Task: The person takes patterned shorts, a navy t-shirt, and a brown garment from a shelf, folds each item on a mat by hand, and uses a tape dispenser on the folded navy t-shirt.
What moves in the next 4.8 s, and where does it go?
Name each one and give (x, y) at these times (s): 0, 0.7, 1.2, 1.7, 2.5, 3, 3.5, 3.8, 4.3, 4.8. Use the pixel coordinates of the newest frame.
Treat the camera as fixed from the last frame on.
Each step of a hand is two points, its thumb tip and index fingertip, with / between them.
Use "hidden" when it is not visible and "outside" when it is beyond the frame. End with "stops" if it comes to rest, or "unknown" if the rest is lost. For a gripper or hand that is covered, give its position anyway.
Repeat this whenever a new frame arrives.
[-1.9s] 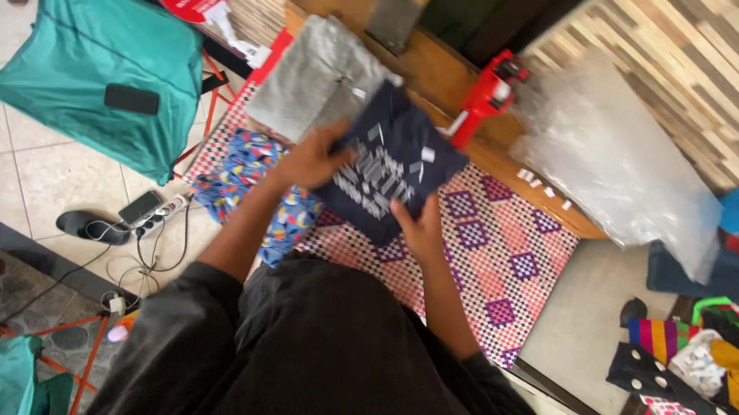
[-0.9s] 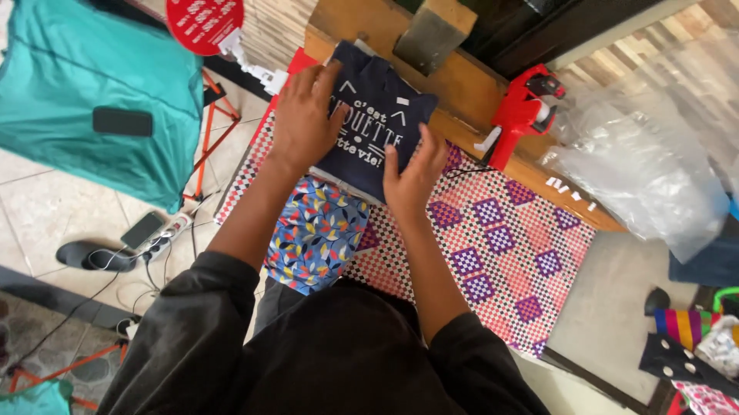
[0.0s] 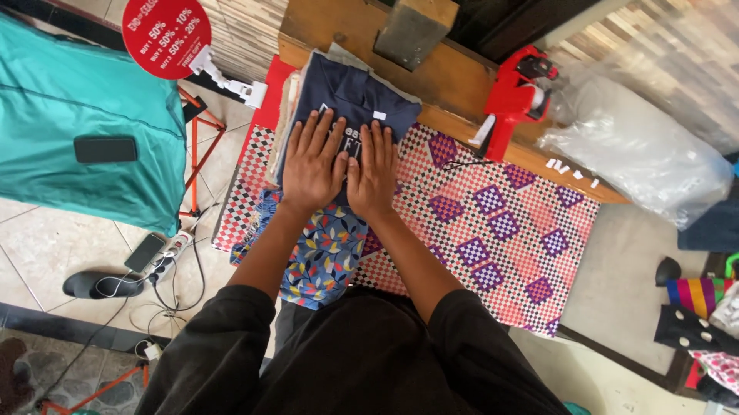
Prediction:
navy printed t-shirt: (350, 129) (335, 130) stops
brown long-sleeved garment: hidden outside outside outside (730, 276) outside outside outside outside (702, 244)
left hand: (346, 150)/(344, 118) (523, 304)/(536, 288) outside outside outside outside outside outside outside outside
right hand: (354, 157)/(364, 127) (536, 300)/(530, 287) outside outside outside outside outside outside outside outside

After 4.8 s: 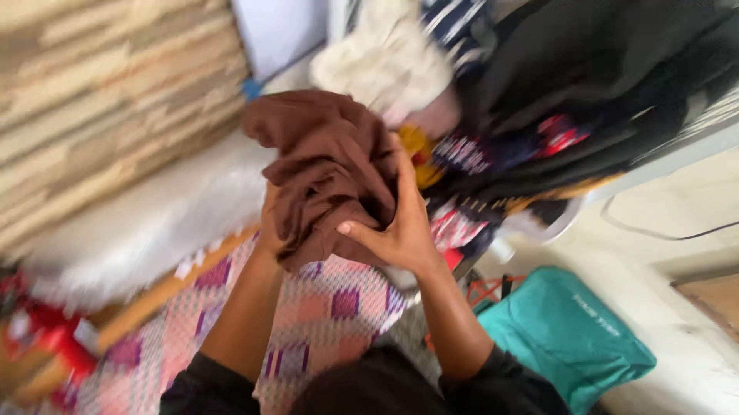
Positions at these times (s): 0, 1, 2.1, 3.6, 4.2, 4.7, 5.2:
brown long-sleeved garment: (329, 173) (252, 362) (277, 351) (273, 352) (267, 346) (273, 347) (261, 345)
left hand: (309, 178)/(327, 152) (240, 362)/(246, 342) (271, 382)/(243, 361) (242, 356)/(233, 333) (209, 386)/(184, 372) (218, 364)/(203, 357) (187, 382)/(181, 366)
right hand: (341, 227)/(402, 136) (271, 342)/(268, 321) (304, 294)/(292, 293) (288, 350)/(282, 310) (314, 311)/(319, 290) (303, 305)/(303, 301) (286, 292)/(294, 263)

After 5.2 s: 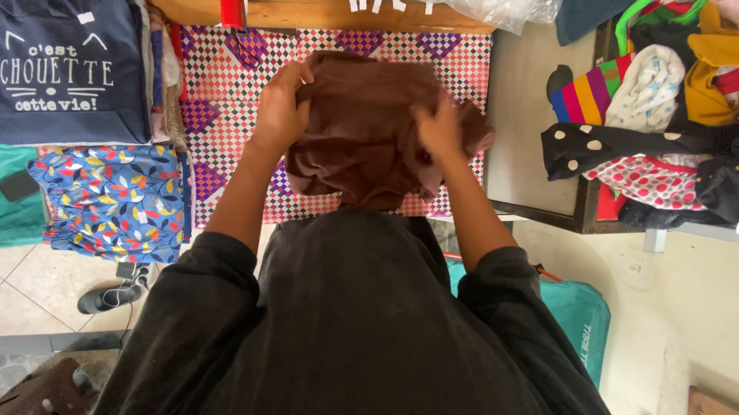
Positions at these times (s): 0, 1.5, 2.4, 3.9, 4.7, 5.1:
brown long-sleeved garment: (367, 129) (354, 131) (352, 128) (359, 129) (359, 129) (353, 127)
small white sticker: hidden (373, 145) (374, 146) (431, 74) (438, 11) (438, 11)
left hand: (297, 102)/(307, 82) (367, 151)/(370, 132) (366, 158)/(373, 130) (375, 148)/(373, 131) (372, 141)/(372, 127) (401, 160)/(382, 121)
right hand: (416, 104)/(439, 86) (379, 147)/(380, 137) (374, 145)/(376, 145) (430, 75)/(429, 73) (426, 39)/(432, 50) (379, 119)/(394, 111)

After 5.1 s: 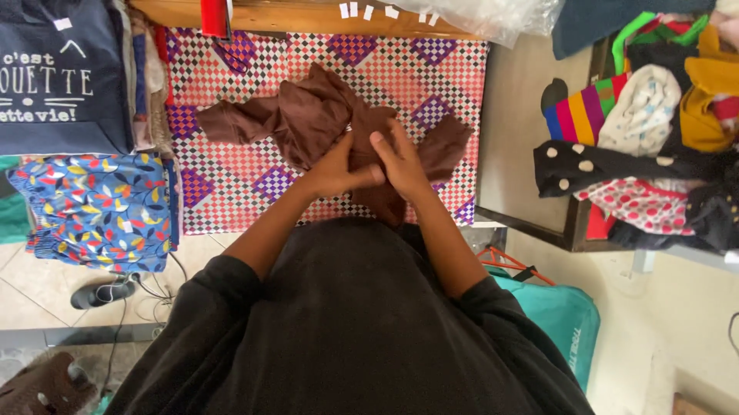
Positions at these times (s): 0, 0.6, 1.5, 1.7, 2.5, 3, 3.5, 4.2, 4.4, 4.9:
brown long-sleeved garment: (344, 136) (309, 161) (329, 231) (332, 214) (354, 132) (329, 123) (345, 132) (358, 131) (348, 136) (343, 140)
left hand: (391, 175)/(374, 131) (318, 129)/(309, 143) (219, 197)/(242, 211) (233, 176)/(249, 183) (278, 208)/(278, 184) (256, 102)/(258, 113) (308, 217)/(299, 187) (273, 174)/(279, 169) (302, 216)/(302, 208) (314, 172)/(299, 169)
right hand: (370, 131)/(387, 120) (349, 158)/(374, 96) (482, 234)/(461, 225) (478, 178)/(473, 170) (384, 212)/(381, 176) (423, 141)/(424, 140) (397, 195)/(397, 175) (406, 188)/(403, 178) (405, 190)/(404, 178) (403, 207)/(398, 202)

